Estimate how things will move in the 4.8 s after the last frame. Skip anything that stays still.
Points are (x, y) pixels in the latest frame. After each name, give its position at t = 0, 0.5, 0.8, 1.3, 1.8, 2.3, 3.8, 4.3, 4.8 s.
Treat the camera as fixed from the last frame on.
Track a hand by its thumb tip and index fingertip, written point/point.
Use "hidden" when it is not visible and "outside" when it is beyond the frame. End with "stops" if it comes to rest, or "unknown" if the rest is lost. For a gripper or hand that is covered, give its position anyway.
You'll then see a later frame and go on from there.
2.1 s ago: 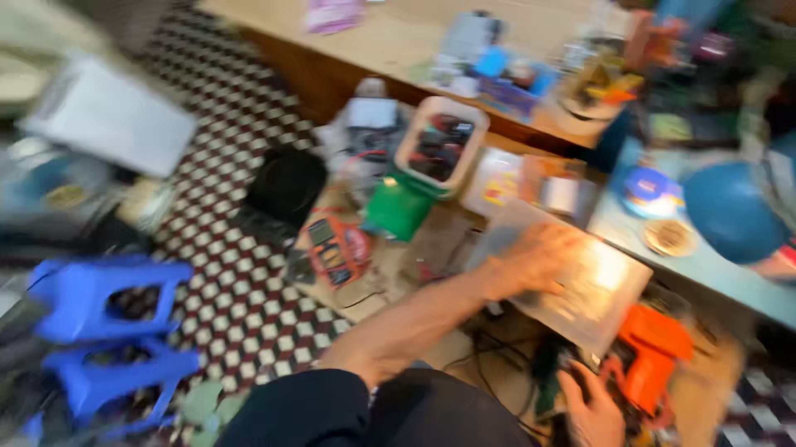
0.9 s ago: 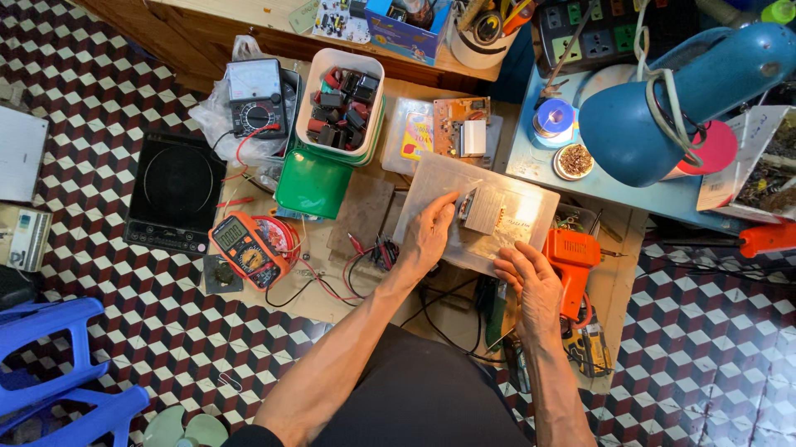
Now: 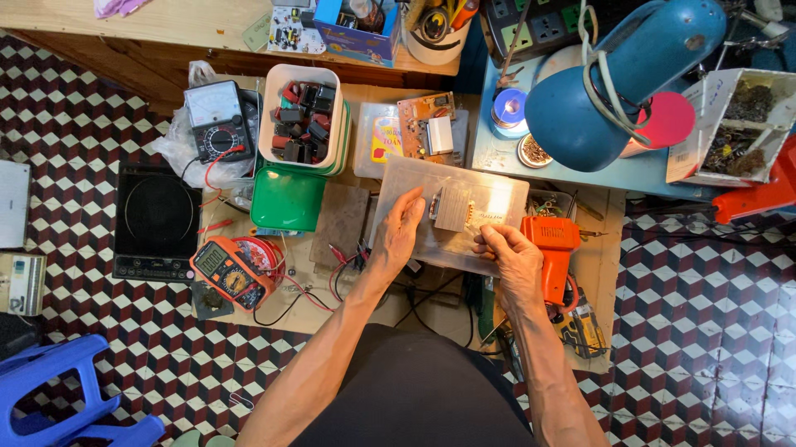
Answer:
left hand: (419, 202)/(420, 190) (451, 221)/(444, 184) (460, 232)/(451, 187) (458, 223)/(447, 182) (458, 215)/(448, 179) (455, 214)/(444, 176) (399, 254)/(406, 262) (410, 253)/(417, 237) (305, 265)/(313, 260)
right hand: (488, 230)/(484, 229) (476, 228)/(476, 223) (484, 224)/(482, 222) (489, 219)/(487, 218) (489, 217)/(486, 213) (483, 219)/(479, 219) (502, 292)/(502, 275) (480, 321)/(488, 301) (386, 281)/(388, 249)

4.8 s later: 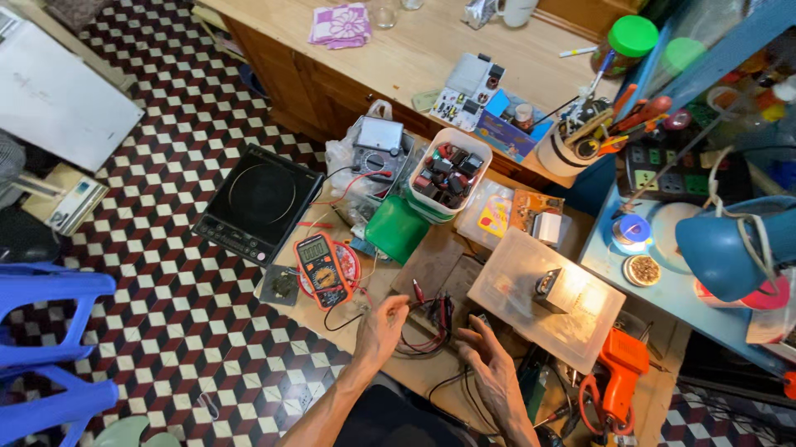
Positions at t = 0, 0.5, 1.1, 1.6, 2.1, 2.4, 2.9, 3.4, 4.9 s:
translucent plastic box: (546, 298) (546, 298) (546, 313) (538, 309) (458, 352) (411, 357) (421, 313) (429, 290) (423, 291)
small grey transformer: (556, 289) (556, 289) (556, 289) (547, 303) (460, 350) (414, 358) (422, 311) (430, 287) (428, 288)
left hand: (405, 303)/(406, 301) (410, 269)/(408, 260) (493, 281)/(478, 272) (497, 273)/(477, 276) (415, 319)/(404, 320) (373, 323)/(366, 329) (388, 276)/(379, 283) (394, 261)/(387, 269) (521, 345)/(513, 338)
right hand: (468, 348)/(475, 319) (459, 364)/(467, 348) (598, 396)/(594, 390) (596, 329)/(577, 339) (519, 372)/(502, 391) (472, 381)/(452, 393) (471, 342)/(454, 350) (477, 313)/(466, 327) outside

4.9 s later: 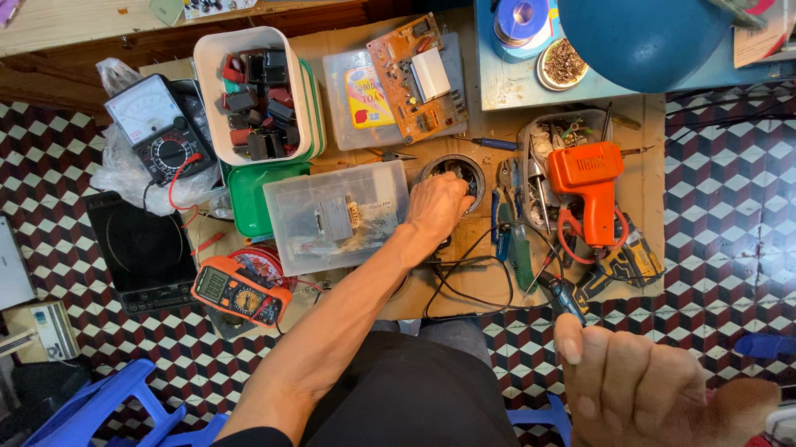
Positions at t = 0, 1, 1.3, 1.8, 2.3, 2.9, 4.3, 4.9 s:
thin wires with white connector: hidden hidden hidden (452, 180) (462, 190) (478, 198) (510, 166) (516, 132)
left hand: (470, 201)/(458, 199) (469, 191)/(458, 194) (463, 186)/(467, 182) (450, 191)/(448, 194) (452, 192)/(460, 194) (466, 194)/(468, 188) (498, 179)/(504, 139) (503, 135)/(510, 118)
right hand: (758, 369)/(650, 423) (697, 326)/(611, 381) (681, 317)/(602, 368) (509, 226)/(497, 222) (467, 202)/(462, 190) (511, 191)/(494, 192) (540, 179)/(529, 177) (555, 136)/(533, 130)

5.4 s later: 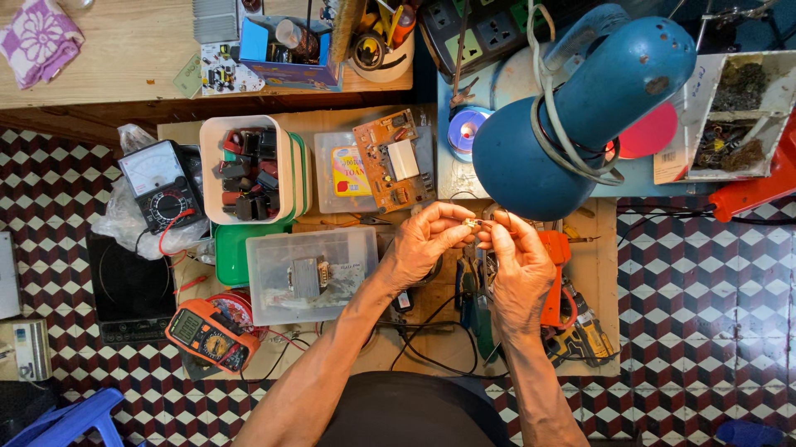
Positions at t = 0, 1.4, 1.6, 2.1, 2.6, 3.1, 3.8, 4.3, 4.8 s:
thin wires with white connector: (476, 223) (392, 257) (366, 269) (321, 288) (391, 266) (434, 290) (423, 299) (421, 296) (426, 282)
left hand: (463, 228)/(470, 218) (385, 273)/(383, 249) (355, 277)/(353, 254) (317, 303)/(318, 281) (371, 282)/(372, 260) (416, 308)/(421, 281) (422, 310)/(420, 291) (420, 311)/(416, 290) (401, 298)/(402, 277)
right hand: (498, 228)/(496, 212) (516, 233)/(506, 233) (516, 238)/(506, 236) (530, 224)/(530, 236) (411, 303)/(400, 294) (442, 282)/(441, 280) (434, 286)/(416, 279) (442, 282)/(431, 278) (466, 276)/(465, 276)

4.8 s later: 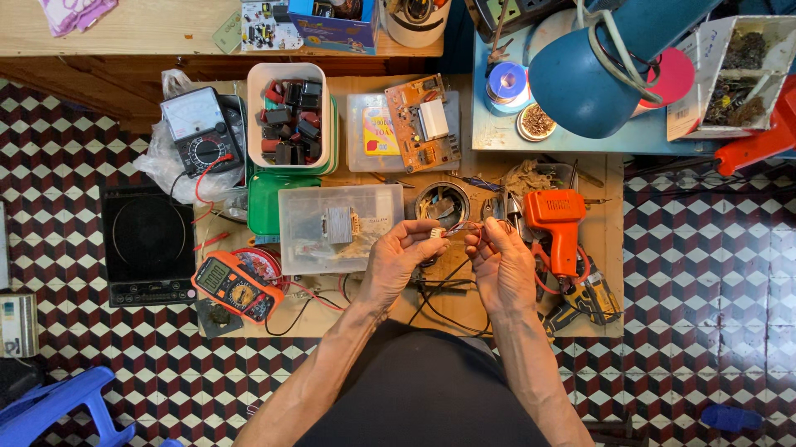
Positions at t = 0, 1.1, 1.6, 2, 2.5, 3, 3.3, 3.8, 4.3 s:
thin wires with white connector: (458, 230) (470, 269) (500, 273) (499, 273) (493, 262) (487, 259) (485, 258) (464, 240) (467, 239)
small bundle of cream wires: (435, 206) (435, 206) (435, 206) (431, 213) (426, 220) hidden hidden hidden hidden
left hand: (436, 242)/(435, 226) (461, 276)/(462, 289) (437, 231)/(438, 224) (434, 217)/(435, 215) (426, 233)/(421, 232) (437, 220)/(440, 214) (439, 218)/(441, 218) (442, 235)/(438, 215) (450, 222)/(450, 223)
right hand: (496, 224)/(494, 225) (474, 256)/(464, 257) (500, 256)/(492, 251) (500, 257)/(490, 253) (493, 246)/(484, 243) (487, 244)/(478, 243) (484, 244)/(476, 243) (460, 229)/(465, 230) (463, 227)/(463, 234)

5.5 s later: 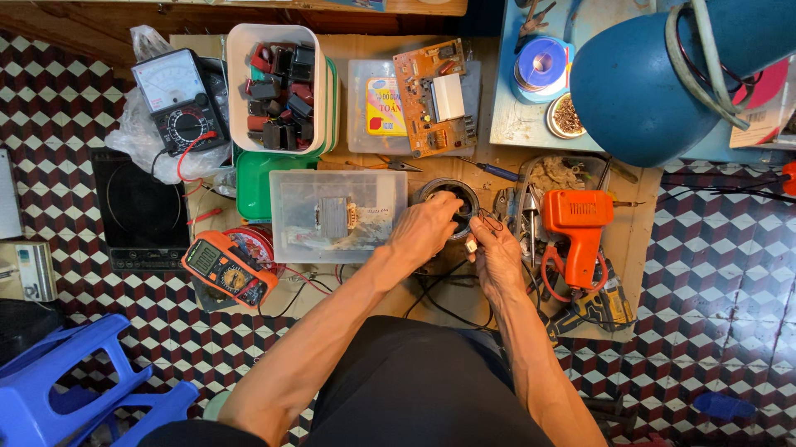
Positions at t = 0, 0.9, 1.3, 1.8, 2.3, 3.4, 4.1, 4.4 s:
thin wires with white connector: (478, 233) (478, 234) (477, 237) (481, 240) (471, 245) (466, 221) (479, 261) (480, 257)
left hand: (453, 225)/(459, 203) (452, 216)/(453, 215) (446, 214)/(442, 214) (444, 221)/(443, 213) (448, 221)/(447, 210) (427, 243)/(423, 224) (414, 239)/(429, 212) (435, 240)/(444, 235)
right hand: (475, 220)/(478, 223) (476, 222)/(478, 222) (475, 223)/(480, 221) (483, 224)/(488, 218) (468, 227)/(469, 215) (466, 219)/(474, 204) (477, 245)/(472, 238) (479, 240)/(476, 231)

